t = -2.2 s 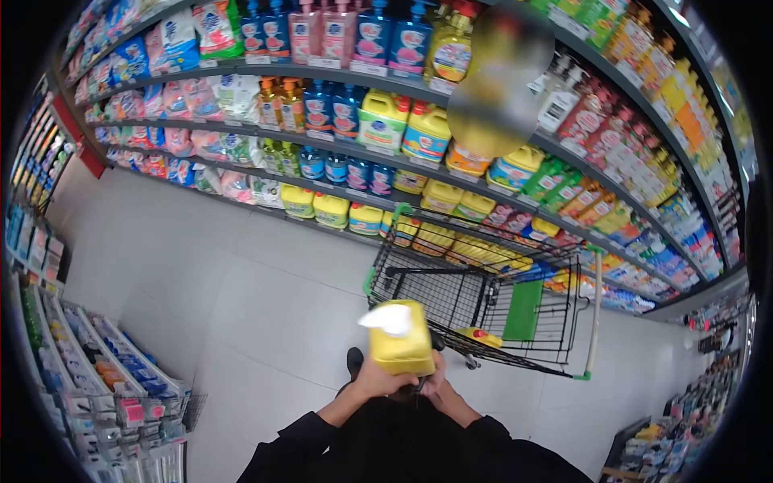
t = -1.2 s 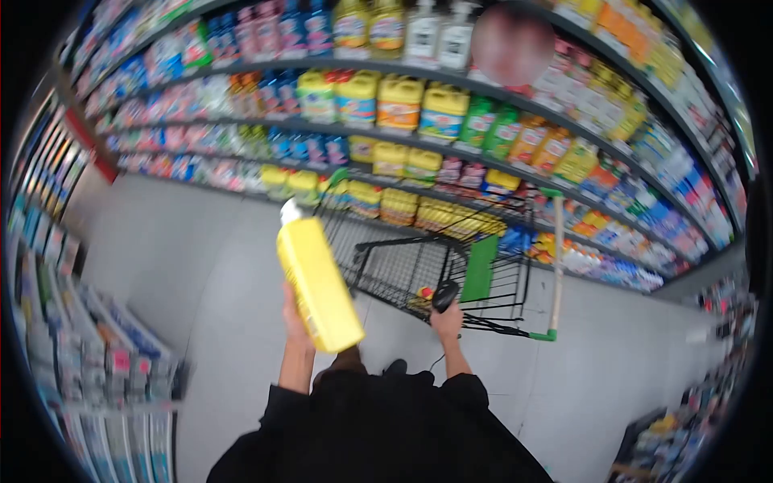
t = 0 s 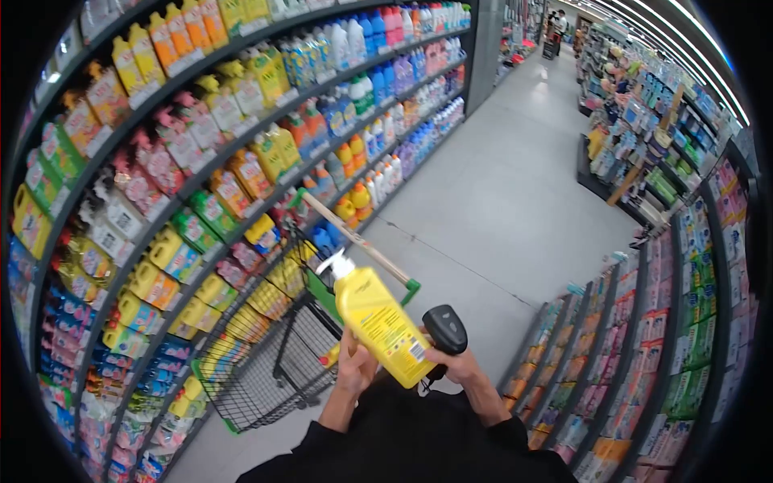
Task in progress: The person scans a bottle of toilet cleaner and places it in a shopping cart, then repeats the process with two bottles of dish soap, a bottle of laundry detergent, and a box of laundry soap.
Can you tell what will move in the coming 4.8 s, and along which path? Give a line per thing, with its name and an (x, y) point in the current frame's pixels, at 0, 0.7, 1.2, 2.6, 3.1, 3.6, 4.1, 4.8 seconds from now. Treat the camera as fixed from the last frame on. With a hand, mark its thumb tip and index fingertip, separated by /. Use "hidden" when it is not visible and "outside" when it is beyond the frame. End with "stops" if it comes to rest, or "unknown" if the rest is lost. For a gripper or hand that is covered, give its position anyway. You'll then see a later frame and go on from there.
yellow AXE dish soap pump bottle: (382, 324) (416, 196) (384, 162) (291, 70) (285, 69) stops
black handheld barcode scanner: (444, 331) (457, 212) (422, 167) (321, 77) (315, 78) (315, 80) (327, 115) (398, 163)
left hand: (362, 343)/(367, 313) (431, 189)/(394, 187) (403, 149)/(372, 149) (294, 61)/(279, 54) (299, 66)/(274, 52) (288, 63)/(270, 55) (282, 77)/(268, 63) (342, 220)/(327, 234)
right hand: (424, 356)/(420, 330) (455, 207)/(432, 216) (421, 164)/(402, 179) (306, 87)/(304, 80) (304, 87)/(300, 74) (305, 85)/(303, 82) (336, 115)/(324, 114) (401, 168)/(398, 169)

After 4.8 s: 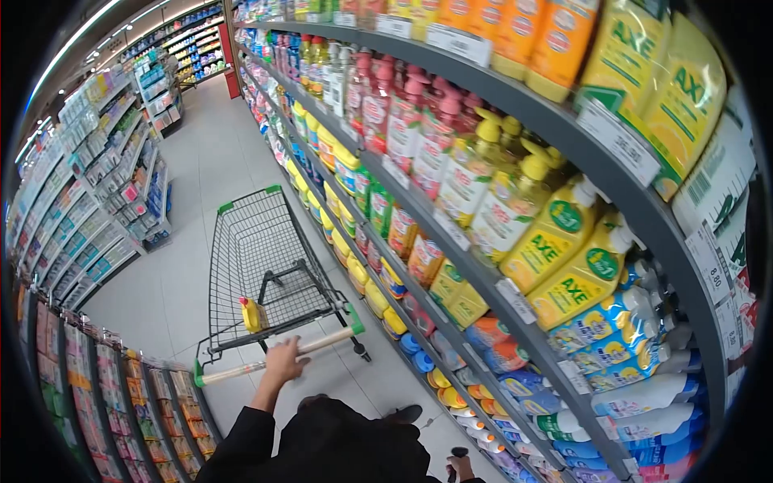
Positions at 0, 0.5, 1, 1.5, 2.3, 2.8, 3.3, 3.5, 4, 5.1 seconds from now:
yellow OMO jug with red cap: (251, 315) (251, 315) (251, 315) (251, 315) (251, 315) (268, 395) (265, 396) (274, 408) (271, 376) (182, 265)
black handheld barcode scanner: (459, 456) (341, 419) (315, 467) (257, 482) outside outside outside outside outside (168, 258)
black wire shopping cart with green trim: (272, 278) (250, 272) (261, 283) (254, 300) (271, 345) (288, 368) (284, 372) (286, 371) (282, 369) (283, 377)
left hand: (308, 363)/(298, 341) (231, 340)/(236, 330) (206, 328)/(221, 341) (218, 349)/(234, 362) (215, 365)/(219, 360) (238, 401)/(247, 403) (238, 406)/(251, 408) (243, 408)/(258, 408) (243, 385)/(253, 383) (138, 198)/(138, 205)
right hand: (447, 458)/(452, 454) (328, 426)/(345, 427) (302, 463)/(302, 468) (246, 476)/(250, 482) outside outside outside outside outside (158, 258)/(169, 253)

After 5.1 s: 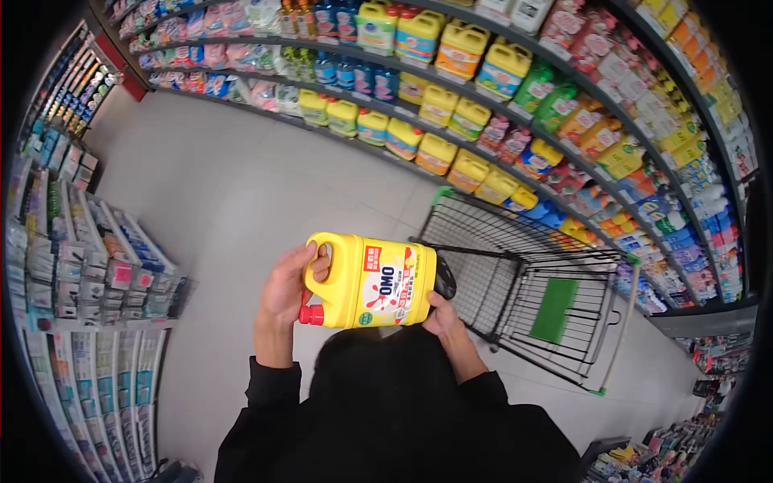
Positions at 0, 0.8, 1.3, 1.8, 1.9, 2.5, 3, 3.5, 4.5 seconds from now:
yellow OMO jug with red cap: (372, 283) (275, 47) (341, 19) (393, 16) (402, 21) (426, 45) (437, 79) hidden hidden
black handheld barcode scanner: (443, 279) (359, 165) (382, 111) (406, 89) (410, 93) (416, 105) (420, 106) (434, 114) (365, 246)
left hand: (314, 242)/(327, 255) (288, 109)/(289, 119) (357, 104)/(364, 96) (384, 84)/(396, 81) (389, 86)/(400, 84) (407, 87)/(413, 83) (399, 95)/(400, 96) (406, 92)/(401, 91) (323, 139)/(321, 141)
right hand: (431, 294)/(411, 276) (349, 166)/(339, 165) (388, 101)/(372, 97) (409, 83)/(403, 78) (412, 84)/(407, 80) (419, 97)/(413, 93) (426, 97)/(420, 96) (428, 102)/(424, 105) (355, 227)/(352, 245)

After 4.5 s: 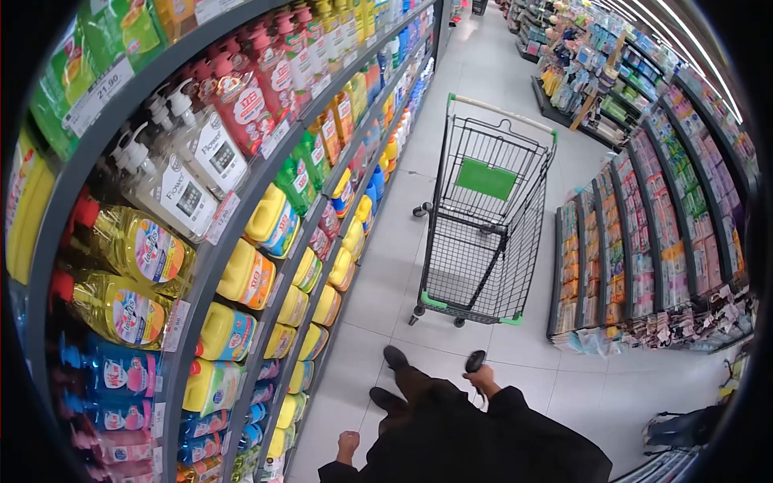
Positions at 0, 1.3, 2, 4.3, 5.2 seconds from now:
black handheld barcode scanner: (475, 362) (593, 351) (604, 231) hidden (651, 163)
black wire shopping cart with green trim: (483, 223) (481, 204) (494, 184) (541, 167) hidden
left hand: (357, 431)/(357, 433) (531, 259)/(526, 260) (541, 231)/(536, 233) (571, 170)/(567, 177) (622, 173)/(619, 172)
right hand: (460, 376)/(472, 374) (586, 353)/(587, 360) (600, 235)/(602, 237) (577, 109)/(578, 112) (645, 155)/(644, 163)

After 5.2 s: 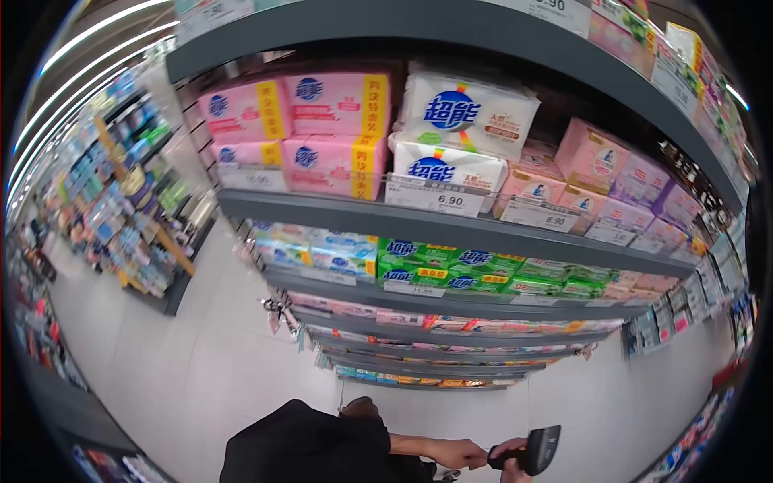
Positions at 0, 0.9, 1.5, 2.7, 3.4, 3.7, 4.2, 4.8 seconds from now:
black handheld barcode scanner: (537, 449) (446, 404) (435, 426) (461, 448) (455, 464) (452, 467) (466, 472) (468, 465)
left hand: (480, 463)/(473, 467) (400, 378)/(398, 374) (430, 417)/(441, 413) (357, 414)/(376, 317) (373, 441)/(407, 374) (376, 460)/(406, 416) outside outside
right hand: (509, 458)/(511, 449) (425, 421)/(441, 412) (426, 446)/(431, 428) (454, 445)/(455, 456) (449, 457)/(448, 467) (442, 476)/outside (463, 466)/(459, 473) (462, 461)/(465, 473)

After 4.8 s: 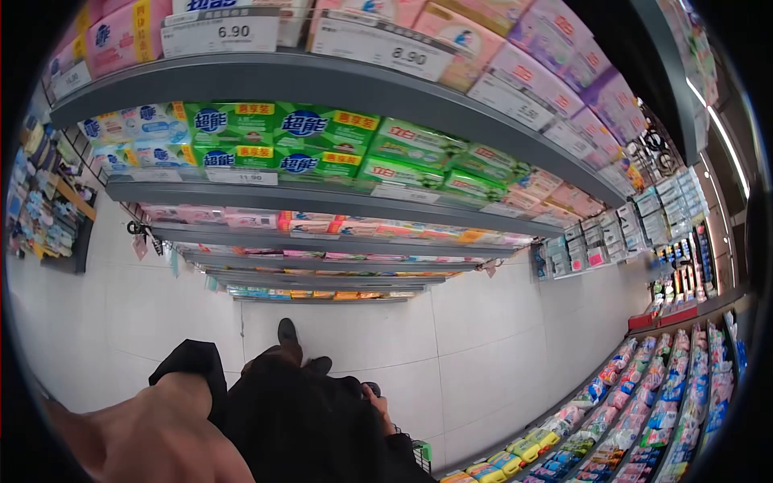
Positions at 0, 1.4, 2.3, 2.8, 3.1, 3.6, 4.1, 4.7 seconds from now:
black handheld barcode scanner: (371, 390) (389, 315) (408, 331) (395, 333) (396, 339) (395, 323) (381, 303) (351, 327)
green laundry soap pack: (230, 120) (230, 120) (236, 128) (233, 130) (230, 163) (323, 312) (327, 327) (314, 324)
right hand: (363, 386)/(369, 398) (357, 330)/(371, 334) (399, 335)/(401, 342) (389, 335)/(399, 339) (384, 331)/(389, 335) (392, 317)/(396, 333) (392, 316)/(374, 314) (354, 348)/(349, 324)

